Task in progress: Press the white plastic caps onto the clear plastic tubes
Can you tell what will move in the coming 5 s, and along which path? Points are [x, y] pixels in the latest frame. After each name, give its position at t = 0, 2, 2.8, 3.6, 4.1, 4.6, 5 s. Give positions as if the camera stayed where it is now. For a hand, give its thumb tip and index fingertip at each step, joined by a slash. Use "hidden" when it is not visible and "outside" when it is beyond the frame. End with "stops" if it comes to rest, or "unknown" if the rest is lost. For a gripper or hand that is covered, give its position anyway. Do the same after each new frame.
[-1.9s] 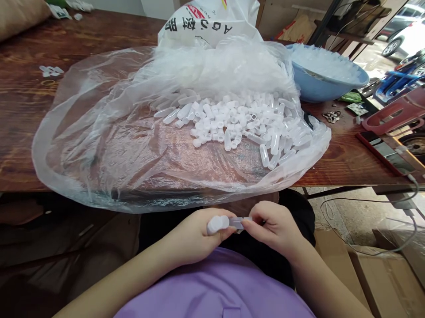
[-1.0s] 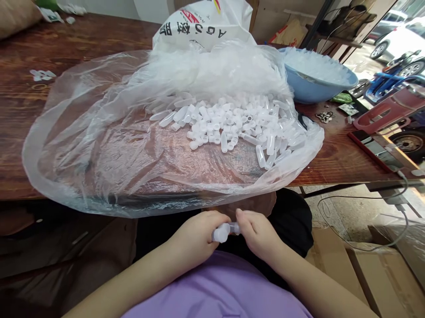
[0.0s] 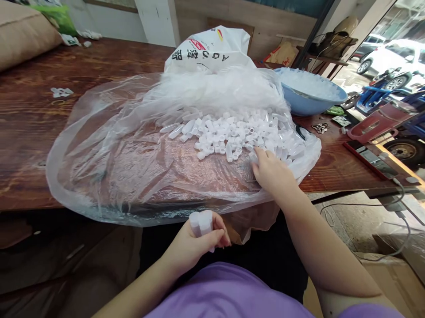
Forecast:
bunch of capped plastic tubes: [201, 223] [204, 221] [222, 235] [229, 234] [235, 245] hidden hidden
clear plastic tube: [254, 159] [225, 225] [241, 251] [243, 247] [245, 244] hidden hidden
left hand: [229, 232]/[222, 229] [225, 235]/[220, 240] [242, 262]/[232, 260] [244, 257]/[231, 257] [237, 253]/[237, 254] [254, 208]/[253, 213] [267, 242]/[270, 232]
right hand: [253, 164]/[252, 152] [246, 224]/[238, 219] [258, 255]/[244, 261] [243, 249]/[241, 248] [245, 227]/[244, 249] [273, 197]/[267, 196] [291, 174]/[290, 176]

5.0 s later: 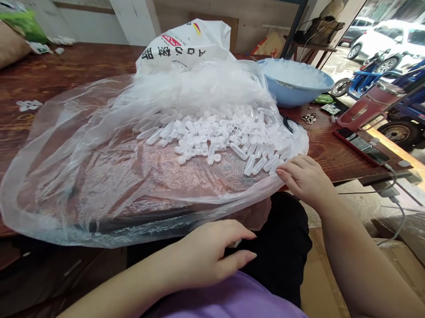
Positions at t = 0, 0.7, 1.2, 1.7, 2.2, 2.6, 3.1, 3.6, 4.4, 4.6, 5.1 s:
pair of clear plastic tubes: hidden hidden [249, 183] [207, 242] [183, 239] [181, 237] [190, 231] [193, 229] [199, 235] [209, 232] [210, 239]
right hand: [277, 171]/[277, 174] [286, 179]/[283, 182] [294, 180]/[293, 176] [218, 163]/[216, 157] [208, 246]/[185, 227] [208, 262]/[186, 259] [204, 251]/[203, 235] [202, 248]/[206, 236] [209, 227]/[214, 251] [224, 229]/[229, 248] [252, 186]/[249, 187]

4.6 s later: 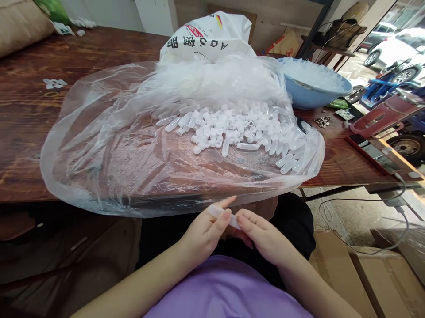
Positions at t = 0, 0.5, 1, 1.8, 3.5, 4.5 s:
pair of clear plastic tubes: [223, 216] [222, 224] [225, 233] [228, 240] hidden hidden
clear plastic tube: [248, 147] [248, 147] [248, 147] [248, 147] [248, 147] [242, 204]
white plastic cap: hidden hidden [254, 150] [254, 150] [254, 150] [263, 203]
left hand: [230, 213]/[235, 198] [235, 228]/[236, 221] [232, 241]/[238, 233] [233, 246]/[235, 255] [254, 234]/[250, 241] [246, 211]/[245, 205]
right hand: [239, 215]/[241, 233] [266, 179]/[262, 180] [263, 146]/[266, 142] [244, 240]/[230, 240] [270, 163]/[265, 159] [262, 211]/[263, 199]

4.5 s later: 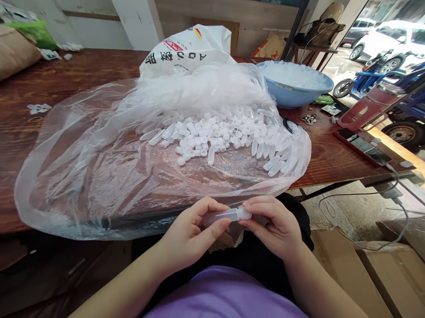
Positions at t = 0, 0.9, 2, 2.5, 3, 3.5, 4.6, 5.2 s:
clear plastic tube: [221, 216] [226, 247] hidden hidden hidden hidden hidden hidden
white plastic cap: [244, 213] [240, 248] hidden hidden hidden hidden hidden hidden
pair of clear plastic tubes: hidden hidden hidden [278, 158] [269, 191] [207, 217] [187, 234] [203, 244]
left hand: [227, 223]/[228, 216] [227, 251]/[229, 246] unknown
right hand: [244, 222]/[242, 210] [240, 243]/[239, 254] [285, 181]/[274, 177] [274, 180]/[262, 175] [274, 199]/[273, 184] [213, 220]/[205, 205] [205, 230]/[190, 222] [219, 255]/[213, 245]

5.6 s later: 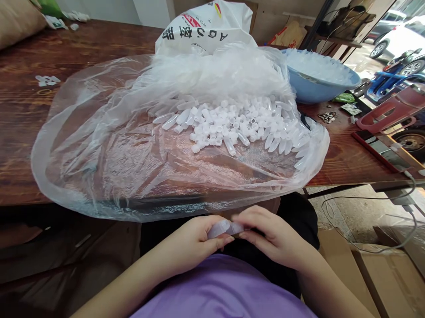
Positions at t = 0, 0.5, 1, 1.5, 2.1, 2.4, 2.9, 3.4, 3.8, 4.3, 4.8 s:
pair of clear plastic tubes: [225, 229] [222, 233] [216, 238] [220, 240] [225, 245] [229, 249] [234, 250] [236, 250] [240, 233] hidden hidden
left hand: [234, 240]/[228, 246] [229, 242]/[225, 249] [227, 245]/[221, 253] [229, 248]/[214, 255] [234, 274]/[225, 265] [237, 275]/[233, 272] [242, 266]/[238, 267] [244, 274]/[233, 275] [255, 248]/[245, 248] [255, 238]/[260, 242] [225, 148]/[227, 149]
right hand: [240, 233]/[230, 223] [233, 227]/[238, 240] [227, 225]/[230, 241] [260, 141]/[251, 142] [241, 231]/[230, 229] [237, 251]/[228, 249] [233, 251]/[237, 243] [239, 255]/[240, 252] [242, 225]/[244, 230] [249, 150]/[241, 147] [248, 163]/[242, 157]

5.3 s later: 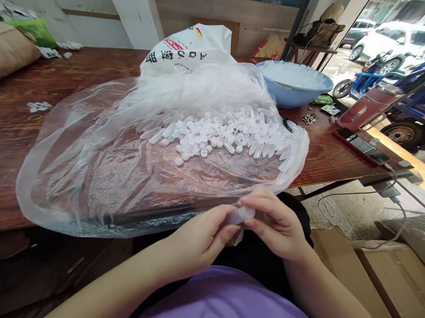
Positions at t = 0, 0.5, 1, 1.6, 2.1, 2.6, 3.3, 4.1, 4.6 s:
clear plastic tube: [235, 216] [234, 238] [229, 229] [231, 221] hidden hidden hidden hidden hidden
white plastic cap: [248, 212] [245, 232] [240, 225] hidden hidden hidden hidden hidden hidden
clear plastic tube: [228, 147] [228, 147] [228, 147] [228, 147] [235, 156] [242, 167] [227, 229] [228, 232] [231, 234]
left hand: [237, 226]/[239, 229] [238, 248]/[237, 254] [228, 235]/[231, 238] [231, 226]/[234, 223] [224, 163]/[234, 160] [236, 167]/[237, 164] [238, 235]/[235, 237] [229, 239]/[230, 228] [230, 239]/[233, 232]
right hand: [247, 222]/[241, 202] [234, 242]/[243, 236] [237, 222]/[238, 229] [238, 220]/[240, 228] [241, 151]/[237, 145] [252, 176]/[248, 167] [248, 234]/[230, 231] [230, 243]/[225, 231] [232, 237]/[229, 239]

